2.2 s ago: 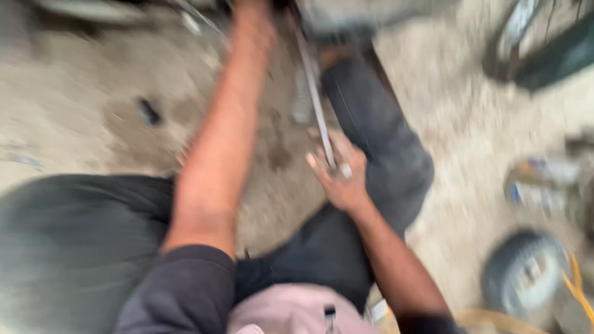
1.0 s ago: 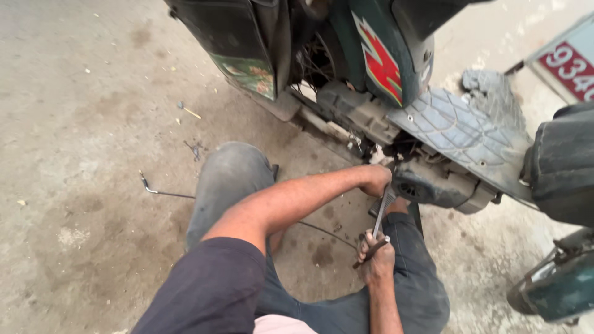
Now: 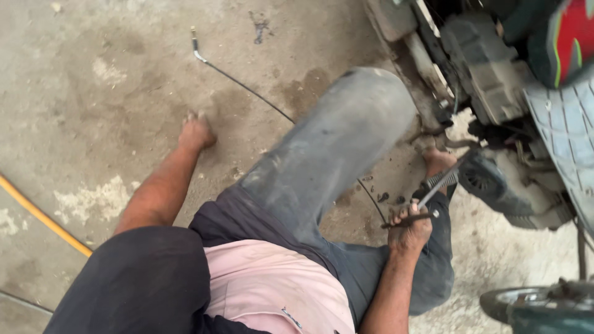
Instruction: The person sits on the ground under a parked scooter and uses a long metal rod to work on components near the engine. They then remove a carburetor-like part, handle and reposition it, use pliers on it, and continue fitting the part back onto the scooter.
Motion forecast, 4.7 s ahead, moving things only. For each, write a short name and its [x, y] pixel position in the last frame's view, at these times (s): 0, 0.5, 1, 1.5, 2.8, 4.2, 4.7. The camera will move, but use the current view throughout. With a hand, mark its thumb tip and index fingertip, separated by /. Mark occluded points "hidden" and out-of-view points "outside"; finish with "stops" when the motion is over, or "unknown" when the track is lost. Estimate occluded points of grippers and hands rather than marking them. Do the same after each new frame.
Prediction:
long metal T-handle socket wrench: [438, 187] [443, 179] [439, 184] [435, 187] [440, 198] hidden [445, 212]
thin black cable with bent metal end: [284, 114] [284, 114] [290, 116] [173, 165] [338, 197] stops
left hand: [210, 126]/[202, 107] [193, 210]/[198, 203] [274, 110]/[284, 95] [270, 160]/[270, 158] [452, 148]/[453, 139] [428, 170]/[423, 169] [420, 151]/[419, 139]
right hand: [416, 207]/[414, 205] [419, 200]/[418, 198] [413, 205]/[412, 201] [405, 209]/[404, 206] [412, 228]/[408, 218] [408, 219]/[415, 198] [405, 253]/[400, 236]

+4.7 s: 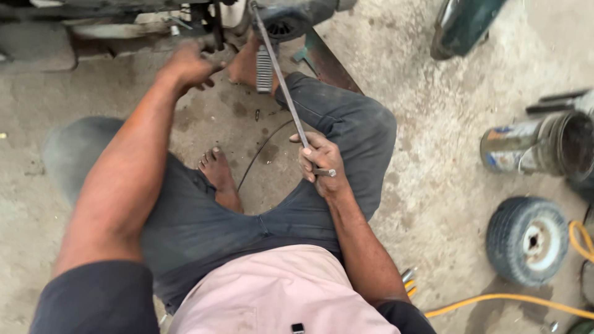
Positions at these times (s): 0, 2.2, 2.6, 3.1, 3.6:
long metal T-handle socket wrench: [283, 85] [258, 50] stops
right hand: [302, 150]/[291, 140] [256, 96]/[276, 96] [254, 96]/[271, 94] [256, 92]/[274, 92] [254, 98]/[269, 101]

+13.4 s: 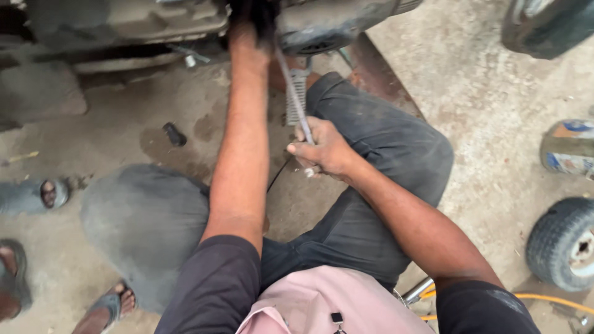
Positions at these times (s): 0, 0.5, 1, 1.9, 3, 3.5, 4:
long metal T-handle socket wrench: [294, 96] [293, 84] [293, 89] [293, 97] [328, 144] [307, 167] [311, 182]
small metal carburetor: hidden [268, 10] [269, 13] [263, 8] [256, 35] [246, 17] [260, 26]
left hand: outside outside outside outside [242, 22]/[252, 16] [265, 7]/[265, 10] [273, 8]/[281, 29]
right hand: [289, 149]/[303, 139] [295, 147]/[310, 134] [291, 145]/[306, 135] [297, 155]/[309, 145] [318, 143]/[324, 151] [295, 159]/[311, 153] [313, 182]/[321, 179]

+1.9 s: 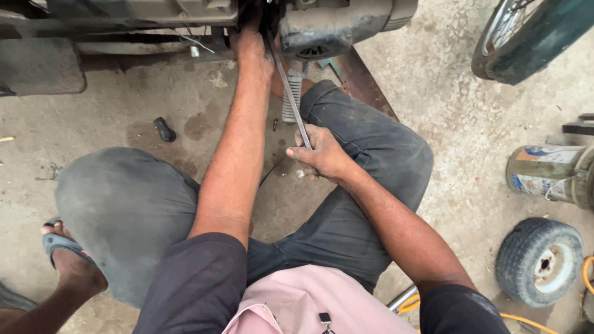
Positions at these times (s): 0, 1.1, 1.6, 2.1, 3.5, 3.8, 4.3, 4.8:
long metal T-handle socket wrench: [290, 95] [319, 141] [297, 165] [299, 182] [287, 175] stops
small metal carburetor: [265, 17] [257, 39] [250, 21] [262, 29] [265, 43] [263, 45] [261, 44] [259, 49]
left hand: outside [246, 25]/[254, 22] [268, 13]/[268, 17] [277, 14]/[281, 35] [282, 53]/[238, 30] [280, 50]/[221, 29] [277, 51]/[225, 32] [270, 57]/[247, 42]
right hand: [288, 152]/[300, 145] [308, 144]/[313, 153] [284, 160]/[300, 156] [299, 185]/[308, 183] [283, 177]/[288, 164] [282, 176]/[286, 162] stops

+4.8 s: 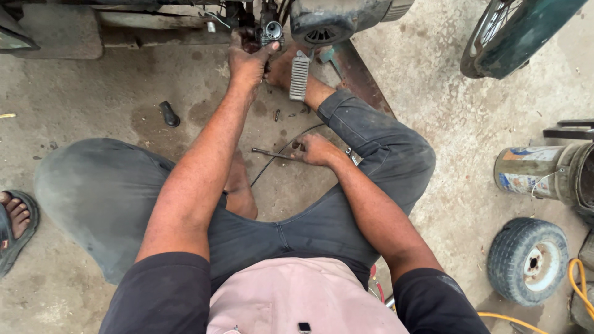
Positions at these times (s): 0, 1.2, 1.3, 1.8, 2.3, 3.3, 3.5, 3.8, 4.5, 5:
left hand: [279, 42]/[258, 28] [273, 42]/[232, 10] [273, 42]/[230, 9] [274, 45]/[236, 16] [274, 45]/[235, 12] [278, 47]/[252, 24] [279, 40]/[255, 18] [279, 38]/[251, 10] [282, 40]/[256, 15] [272, 46]/[258, 28]
right hand: [285, 156]/[289, 145] [277, 59]/[275, 32] [278, 52]/[286, 31] [292, 92]/[301, 78] [276, 82]/[287, 65] [287, 43]/[296, 23] [273, 29]/[288, 4] [274, 18]/[277, 16] [301, 44]/[312, 36] [290, 81]/[308, 55]

